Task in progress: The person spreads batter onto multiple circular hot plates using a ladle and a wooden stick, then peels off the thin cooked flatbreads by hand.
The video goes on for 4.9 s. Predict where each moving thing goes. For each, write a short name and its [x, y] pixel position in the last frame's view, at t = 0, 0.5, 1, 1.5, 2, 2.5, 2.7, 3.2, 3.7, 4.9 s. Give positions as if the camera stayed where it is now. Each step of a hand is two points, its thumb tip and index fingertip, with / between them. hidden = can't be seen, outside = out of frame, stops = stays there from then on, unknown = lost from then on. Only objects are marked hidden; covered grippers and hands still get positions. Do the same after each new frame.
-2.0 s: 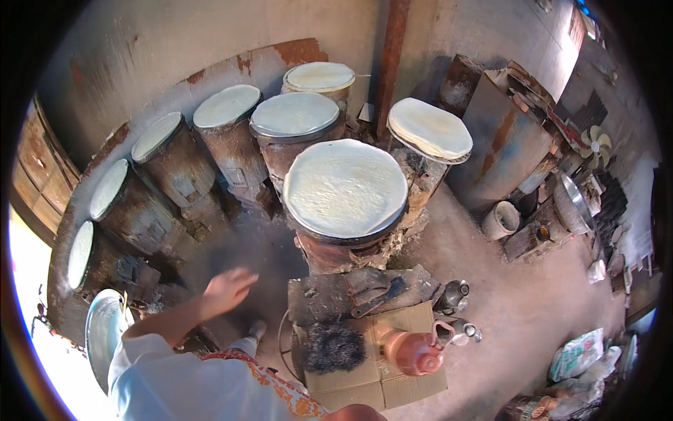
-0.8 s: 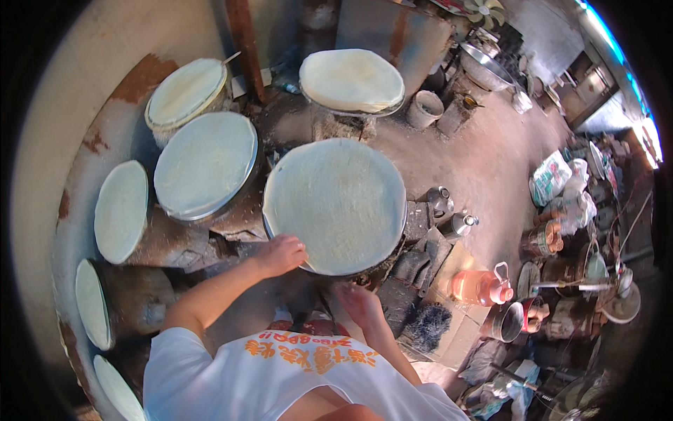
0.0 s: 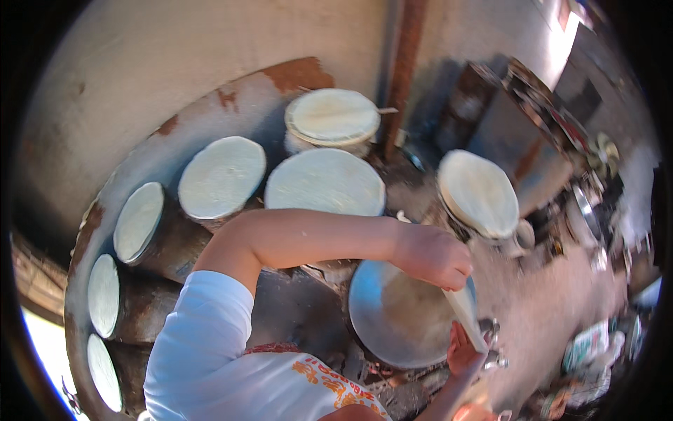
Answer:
thin round flatbread: [465, 314] [289, 150] [311, 114] [342, 126] [338, 119] [338, 119] [338, 119] [338, 119] [338, 119] hidden
thin round flatbread: [222, 177] [222, 177] [222, 177] [222, 177] [222, 177] [222, 186] [217, 186] [221, 178] [200, 156] [330, 115]
left hand: [442, 287]/[448, 282] [252, 81]/[252, 78] [262, 49]/[265, 40] [187, 174]/[186, 172] [180, 194]/[180, 191] [187, 181]/[187, 179] [188, 180]/[189, 181] [189, 174]/[188, 179] [169, 181]/[167, 180] [296, 125]/[298, 124]
right hand: [491, 336]/[468, 322] [332, 214]/[337, 210] [349, 107]/[356, 108] [373, 120]/[377, 119] [349, 115]/[354, 111] [254, 151]/[254, 145] [248, 148]/[248, 144] [247, 143]/[249, 143] [243, 135]/[247, 132] [369, 132]/[369, 130]

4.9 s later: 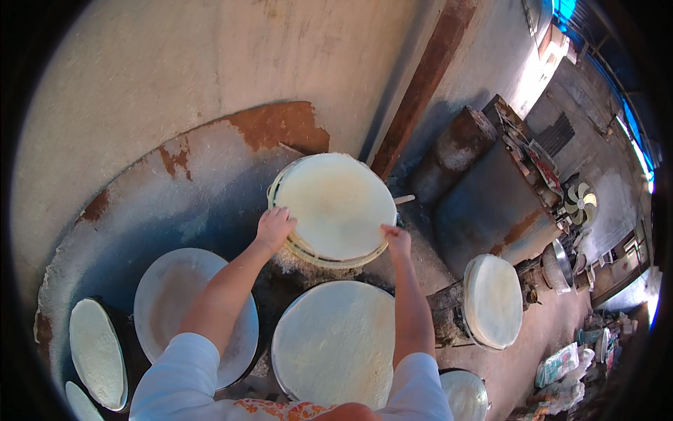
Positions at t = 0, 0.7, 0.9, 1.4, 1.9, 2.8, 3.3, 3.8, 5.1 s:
thin round flatbread: [98, 353] [98, 353] [98, 353] [95, 350] [83, 354] [385, 344] [503, 292] [479, 294] [491, 291]
thin round flatbread: [336, 345] [336, 345] [336, 345] [336, 345] [336, 345] [336, 345] [336, 345] [336, 345] [352, 349]
left hand: [289, 226]/[291, 223] [134, 372]/[129, 364] [125, 412]/[115, 397] [110, 394]/[108, 392] [87, 395]/[82, 390] [358, 305]/[345, 288] [487, 291]/[489, 286] [315, 278]/[314, 266] [320, 299]/[308, 295]
right hand: [385, 232]/[382, 228] [252, 285]/[251, 278] [162, 339]/[163, 335] [140, 358]/[140, 355] [93, 309]/[99, 314] [466, 397]/[466, 392] [516, 331]/[517, 323] [505, 327]/[506, 324] [436, 345]/[434, 342]

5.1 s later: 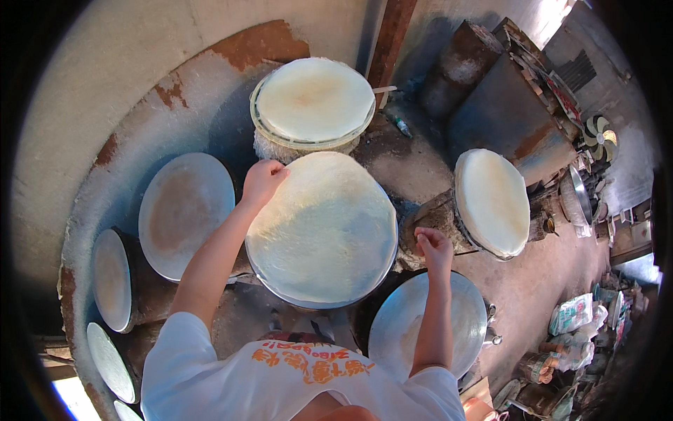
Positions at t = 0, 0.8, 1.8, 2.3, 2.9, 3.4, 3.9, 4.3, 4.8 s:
thin round flatbread: [323, 227] [345, 224] [310, 108] hidden hidden hidden hidden hidden hidden
left hand: [288, 174]/[280, 173] [249, 194]/[244, 194] [208, 165]/[210, 151] [199, 374]/[187, 367] outside outside outside outside outside
right hand: [419, 235]/[418, 231] [432, 222]/[433, 217] [356, 120]/[355, 112] [169, 290]/[169, 287] outside outside outside outside outside

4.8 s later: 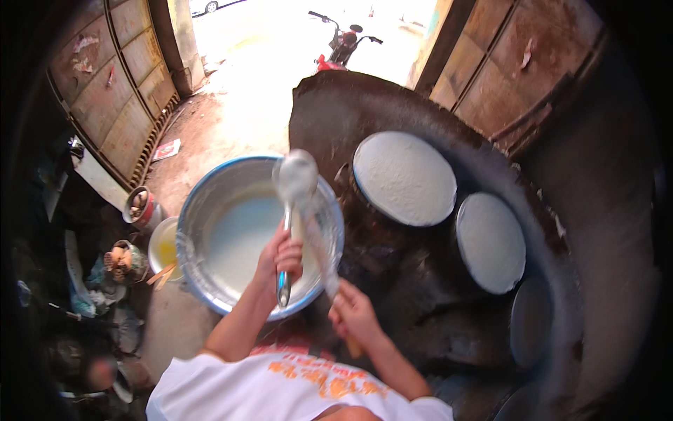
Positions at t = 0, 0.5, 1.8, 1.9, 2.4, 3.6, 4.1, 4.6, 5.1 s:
metal ladle: [289, 216] [224, 87] [552, 337] [551, 341] [546, 321] [542, 283] [541, 292] [542, 286] [526, 286]
flat wooden spreading stick: [327, 276] [289, 163] [517, 400] [532, 389] [548, 367] [561, 329] [561, 326] [568, 324] [562, 318]
left hand: [284, 224]/[278, 244] [203, 122]/[192, 163] [555, 338]/[550, 340] [554, 342]/[550, 343] [535, 327]/[547, 323] [543, 298]/[545, 285] [546, 314]/[545, 294] [546, 311]/[546, 288] [527, 315]/[527, 290]
right hand: [335, 298]/[329, 281] [359, 253]/[346, 215] [468, 399]/[477, 395] [494, 386]/[501, 384] [506, 370]/[517, 368] [527, 344]/[532, 337] [532, 337]/[534, 331] stops

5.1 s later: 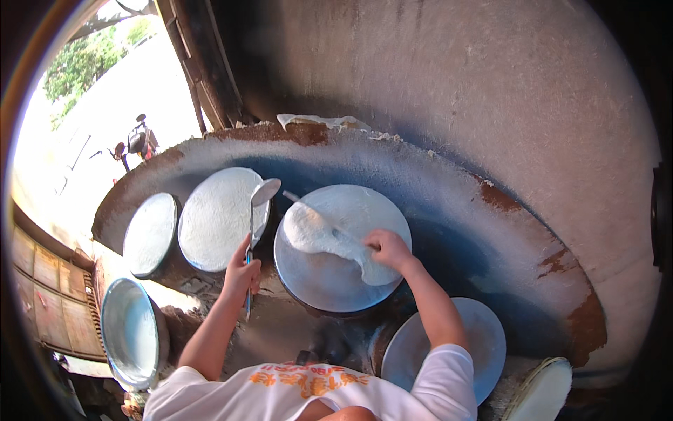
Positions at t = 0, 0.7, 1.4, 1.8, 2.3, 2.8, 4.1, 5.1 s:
metal ladle: [251, 232] [257, 285] [215, 242] [198, 254] [267, 267] [293, 267] [223, 311] [471, 382]
flat wooden spreading stick: [331, 222] [333, 254] [272, 268] [332, 296] [353, 296] [392, 292] [335, 340] [469, 399]
left hand: [257, 266]/[247, 238] [253, 318]/[254, 287] [213, 288]/[216, 246] [192, 298]/[201, 258] [252, 307]/[265, 268] [288, 278]/[298, 262] [219, 290]/[190, 295] [455, 396]/[477, 377]
right hand: [380, 252]/[371, 239] [394, 279]/[382, 269] [267, 286]/[275, 278] [316, 304]/[328, 299] [344, 328]/[355, 319] [379, 341]/[385, 333] [298, 367]/[309, 361] [421, 412]/[440, 411]

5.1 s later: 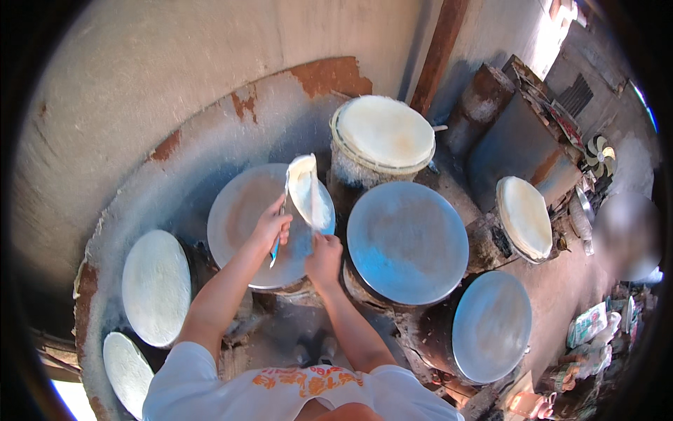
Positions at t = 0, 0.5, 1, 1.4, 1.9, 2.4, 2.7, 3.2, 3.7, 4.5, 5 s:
metal ladle: [285, 203] [251, 201] [228, 204] [205, 234] [197, 245] [192, 264] [185, 272] [196, 288] [242, 310] [145, 295] [159, 289]
flat wooden spreading stick: [314, 205] [315, 221] [288, 205] [292, 198] [255, 218] [260, 216] [248, 236] [250, 223] [286, 234] [262, 291] [272, 284]
left hand: [292, 220]/[287, 196] [245, 232]/[247, 207] [228, 236]/[227, 213] [214, 249]/[209, 231] [215, 264]/[198, 245] [216, 284]/[192, 267] [213, 293]/[187, 278] [222, 315]/[197, 298] [261, 336]/[239, 314] [162, 331]/[148, 295] [179, 332]/[163, 292]
right hand: [318, 256]/[322, 237] [323, 277]/[320, 260] [313, 256]/[306, 240] [315, 243]/[308, 228] [307, 230]/[294, 222] [309, 218]/[297, 216] [299, 224]/[288, 227] [305, 213]/[296, 216] [341, 217]/[329, 217] [263, 318]/[268, 307] [294, 326]/[294, 317]

